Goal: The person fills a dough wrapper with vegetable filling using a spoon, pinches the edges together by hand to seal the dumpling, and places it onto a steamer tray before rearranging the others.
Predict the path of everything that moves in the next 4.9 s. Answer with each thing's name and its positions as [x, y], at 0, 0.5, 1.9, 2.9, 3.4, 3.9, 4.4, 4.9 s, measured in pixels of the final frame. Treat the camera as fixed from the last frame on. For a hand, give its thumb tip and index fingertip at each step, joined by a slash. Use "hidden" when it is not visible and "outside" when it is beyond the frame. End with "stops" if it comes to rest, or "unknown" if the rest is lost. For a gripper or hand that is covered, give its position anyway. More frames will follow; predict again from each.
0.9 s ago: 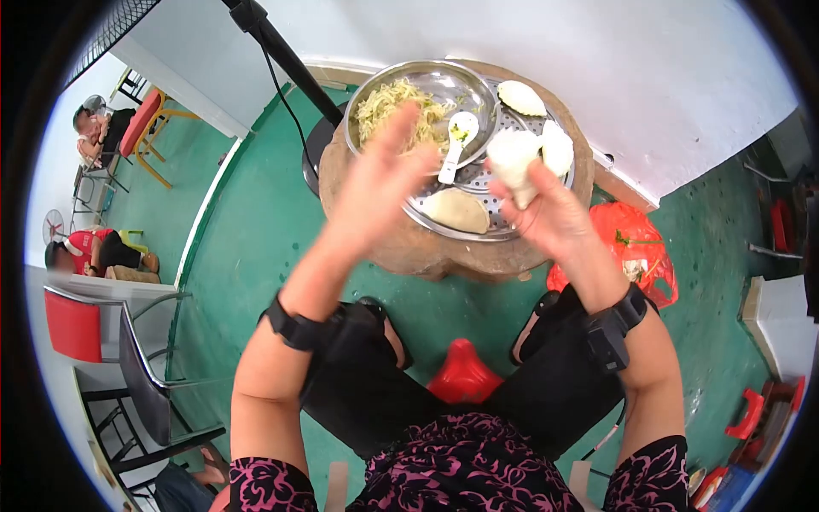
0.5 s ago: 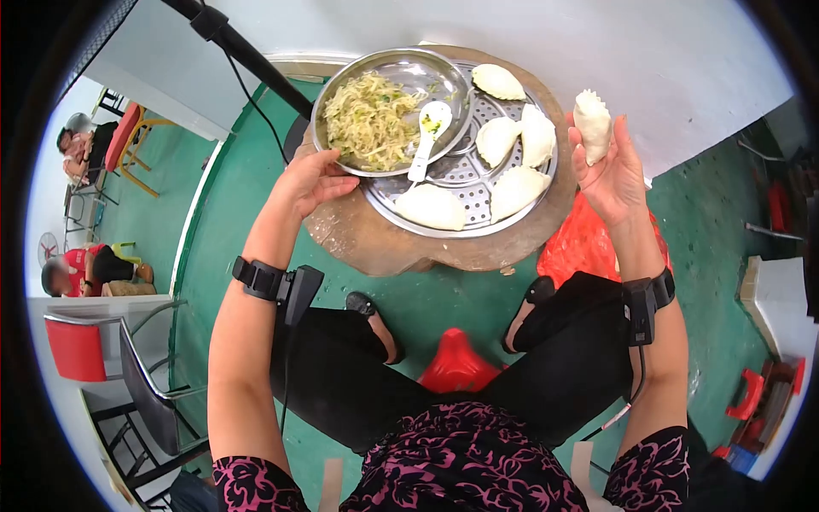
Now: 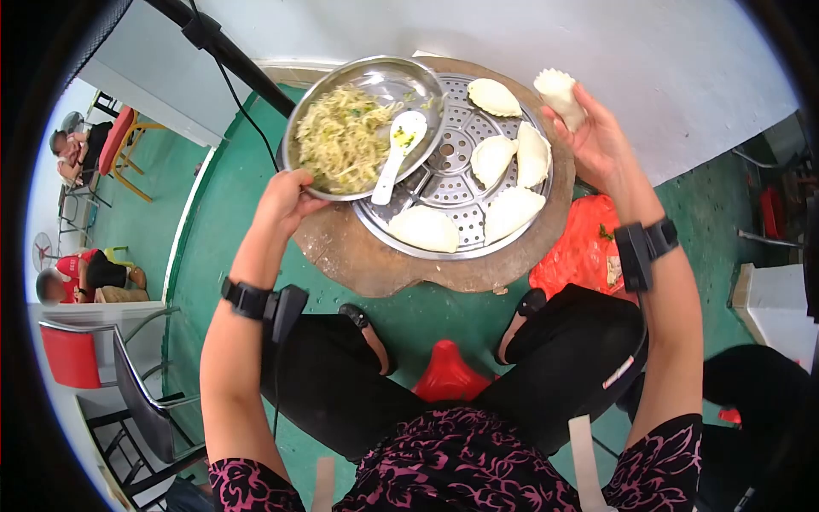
steel bowl of vegetable filling with spoon: [365, 128] [291, 222] [307, 237] [306, 241] stops
crimped white dumpling: [559, 99] [447, 66] [410, 109] [409, 110] [425, 112] [425, 110] [419, 110] [431, 68]
left hand: [310, 177]/[317, 169] [241, 278]/[247, 261] [249, 293]/[256, 272] stops
right hand: [578, 89]/[556, 83] [442, 65]/[438, 61] [404, 155]/[416, 103] [399, 149]/[406, 101] [418, 109]/[445, 107] [405, 112]/[428, 107] [400, 119]/[415, 109] [418, 64]/[417, 69]

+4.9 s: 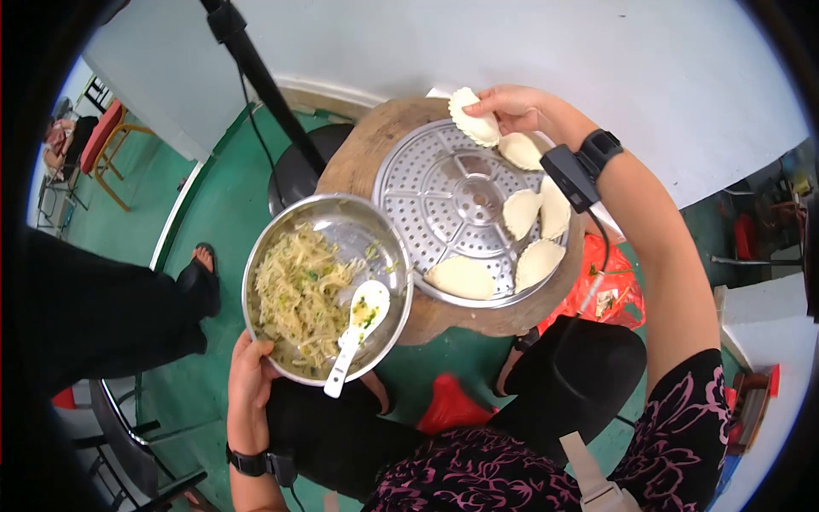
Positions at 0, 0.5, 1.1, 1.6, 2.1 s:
crimped white dumpling: [473, 118] [461, 139] [471, 142] [461, 135] [465, 141]
right hand: [464, 113]/[456, 116] [459, 151]/[451, 144] [463, 149]/[458, 140] [450, 138]/[452, 131] [456, 147]/[453, 136]

